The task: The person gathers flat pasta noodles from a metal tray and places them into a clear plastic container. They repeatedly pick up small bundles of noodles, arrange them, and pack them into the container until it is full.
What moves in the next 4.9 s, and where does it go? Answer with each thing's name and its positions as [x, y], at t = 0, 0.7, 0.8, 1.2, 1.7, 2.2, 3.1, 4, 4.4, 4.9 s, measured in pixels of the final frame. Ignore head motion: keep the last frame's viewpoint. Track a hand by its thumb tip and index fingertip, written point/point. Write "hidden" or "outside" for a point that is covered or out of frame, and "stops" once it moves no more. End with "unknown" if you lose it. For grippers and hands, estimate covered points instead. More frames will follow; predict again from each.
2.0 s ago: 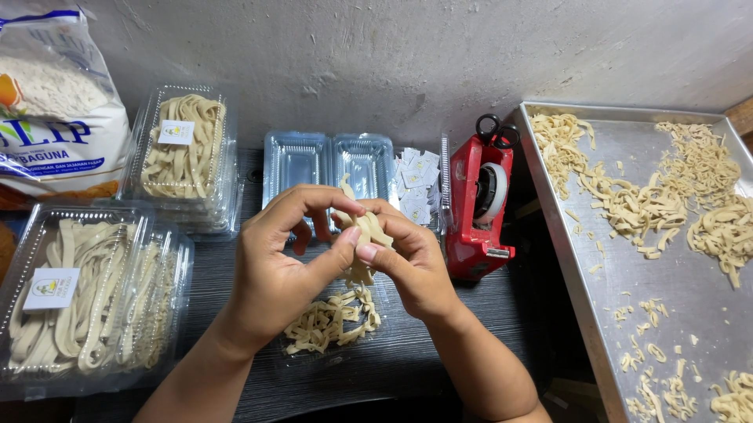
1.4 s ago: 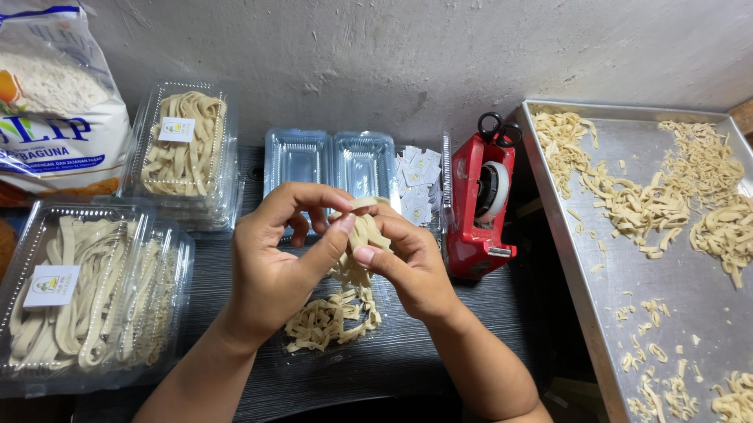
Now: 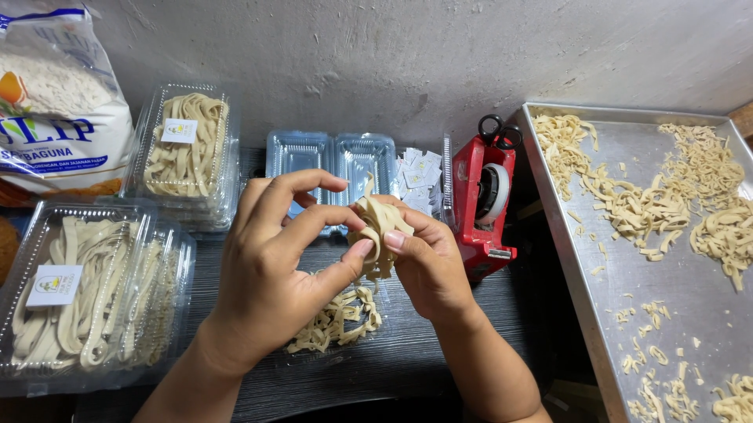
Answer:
bundle of flat noodles: [378, 234] [380, 236] [381, 235] [377, 246] [378, 250] [406, 230] [439, 218] [393, 231] [391, 230] [382, 231]
flat noodle strand: hidden hidden hidden hidden hidden hidden [393, 284] [346, 234] [351, 226] hidden
left hand: [366, 239]/[353, 225] [371, 236]/[364, 231] [374, 239]/[365, 234] [378, 261]/[354, 211] [369, 261]/[360, 182] [359, 281]/[345, 227] [375, 285]/[365, 277] [348, 248]/[348, 226] [357, 260]/[362, 220] [371, 262]/[384, 222]
right hand: [389, 232]/[363, 209] [395, 235]/[362, 212] [399, 235]/[361, 211] [400, 241]/[370, 257] [370, 271]/[360, 270] [425, 226]/[394, 216] [465, 216]/[421, 196] [408, 227]/[378, 223] [405, 229]/[380, 233] [390, 237]/[364, 228]

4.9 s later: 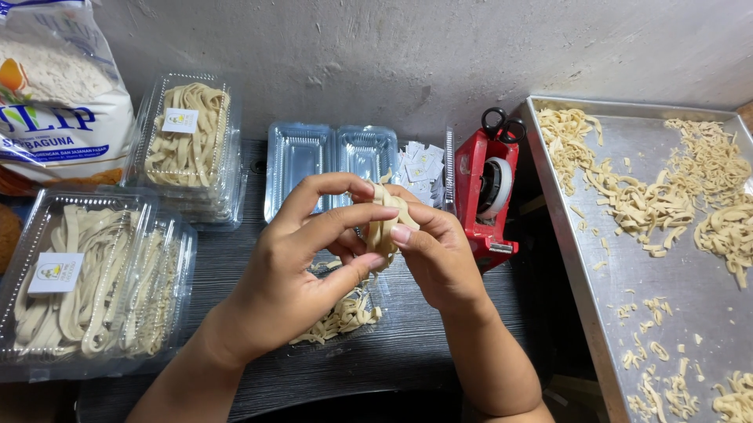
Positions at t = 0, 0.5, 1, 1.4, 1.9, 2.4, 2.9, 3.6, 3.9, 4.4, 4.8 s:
bundle of flat noodles: [388, 223] [389, 223] [427, 208] [440, 206] [403, 212] [389, 207] [378, 216] [374, 209] [369, 220] [364, 223] [364, 225]
short flat noodle strand: hidden hidden hidden [331, 242] [354, 247] hidden hidden hidden hidden hidden hidden
left hand: [377, 253]/[391, 214] [388, 264]/[396, 207] [347, 221]/[337, 214] [333, 212]/[324, 202] [352, 227]/[351, 221] [384, 232]/[377, 221] [381, 242]/[373, 219] [374, 244]/[365, 232] [362, 229]/[356, 218] [358, 213]/[348, 196] [359, 238]/[363, 198]
right hand: [396, 229]/[370, 220] [388, 231]/[378, 231] [442, 210]/[418, 176] [457, 205]/[434, 176] [421, 203]/[391, 188] [397, 205]/[372, 188] [400, 198]/[358, 192] [438, 191]/[354, 192] [434, 191]/[351, 192] [365, 224]/[348, 210] [376, 218]/[356, 220]

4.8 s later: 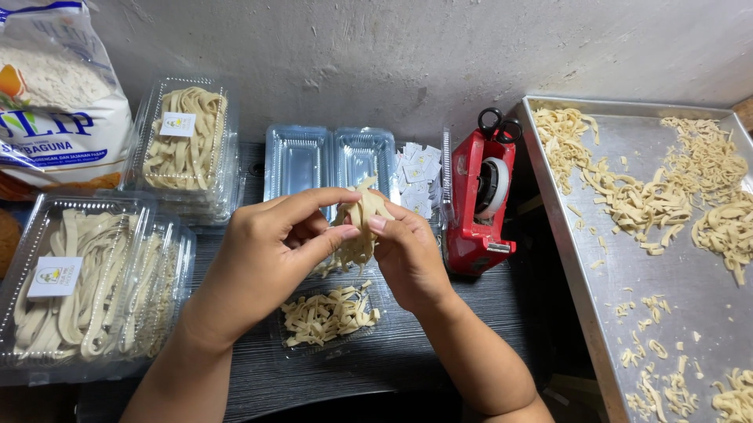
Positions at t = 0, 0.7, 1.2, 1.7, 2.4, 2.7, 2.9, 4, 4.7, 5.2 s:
bundle of flat noodles: [359, 226] [365, 237] [371, 239] [369, 230] [347, 239] [341, 251] [344, 254] [360, 238] [383, 227] [384, 222]
left hand: [353, 238]/[357, 199] [337, 254]/[350, 228] [343, 253]/[342, 243] [354, 247]/[352, 211] [339, 235]/[332, 226] [341, 229]/[332, 214] [352, 226]/[344, 214] [346, 234]/[354, 220] [361, 261]/[349, 230] [374, 246]/[363, 228]
right hand: [371, 219]/[351, 221] [364, 251]/[347, 247] [371, 250]/[354, 241] [393, 224]/[352, 227] [339, 255]/[333, 251] [342, 246]/[322, 247] [331, 272]/[320, 247] [353, 251]/[344, 235] [390, 239]/[366, 226] [392, 227]/[367, 205]

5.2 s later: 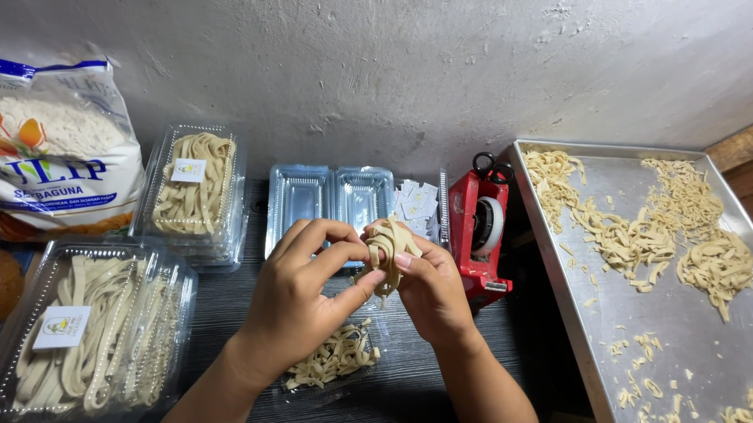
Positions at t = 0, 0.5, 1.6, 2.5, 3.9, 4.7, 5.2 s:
bundle of flat noodles: [389, 250] [384, 253] [380, 247] [388, 253] [382, 264] [439, 239] [490, 215]
left hand: [380, 274]/[370, 257] [361, 261]/[358, 252] [378, 283]/[384, 237] [394, 294]/[375, 222] [396, 288]/[384, 232] [366, 289]/[356, 223] [344, 313]/[346, 299]
right hand: [397, 256]/[372, 233] [399, 250]/[369, 230] [395, 248]/[366, 254] [424, 241]/[376, 226] [441, 239]/[371, 233] [521, 219]/[429, 202] [586, 237]/[493, 168]

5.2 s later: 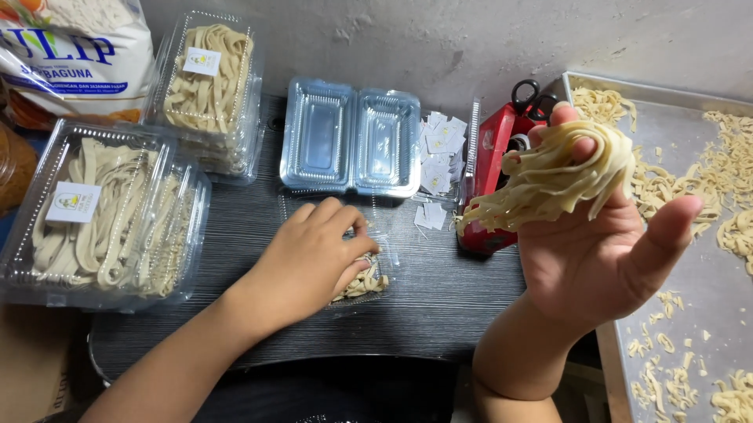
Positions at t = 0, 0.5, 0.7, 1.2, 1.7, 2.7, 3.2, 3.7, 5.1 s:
bundle of flat noodles: [559, 172] [547, 176] [511, 181] [442, 217] [429, 210] [426, 234] [479, 222] [504, 226] [465, 222]
left hand: [364, 265]/[368, 250] [380, 263]/[373, 257] [419, 242]/[418, 233] [420, 224]/[436, 208] [435, 222]/[446, 209] [413, 201]/[427, 181] [385, 292]/[365, 279] [353, 282]/[348, 273] [430, 252]/[453, 230]
right hand: [693, 208]/[571, 113] [674, 201]/[563, 128] [619, 195]/[510, 138] [487, 204]/[416, 194] [463, 196]/[409, 208] [451, 223]/[410, 225] [538, 211]/[463, 205] [575, 217]/[487, 209] [486, 214]/[442, 191]

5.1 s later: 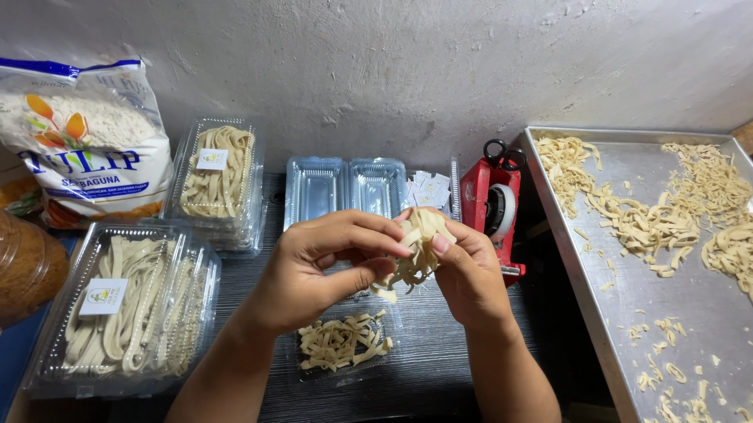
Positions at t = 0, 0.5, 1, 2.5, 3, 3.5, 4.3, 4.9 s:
bundle of flat noodles: [419, 244] [417, 249] [420, 243] [413, 244] [415, 248] [411, 281] [466, 240] [462, 243]
left hand: [390, 271]/[403, 250] [386, 263]/[394, 212] [400, 277]/[415, 215] [399, 260]/[414, 223] [407, 270]/[417, 217] [394, 266]/[400, 249] [336, 355]/[337, 345] [348, 344]/[344, 342]
right hand: [437, 237]/[404, 224] [442, 243]/[409, 221] [439, 243]/[409, 219] [437, 235]/[407, 219] [422, 256]/[404, 228] [428, 293]/[396, 274] [503, 238]/[453, 197] [499, 243]/[449, 212]

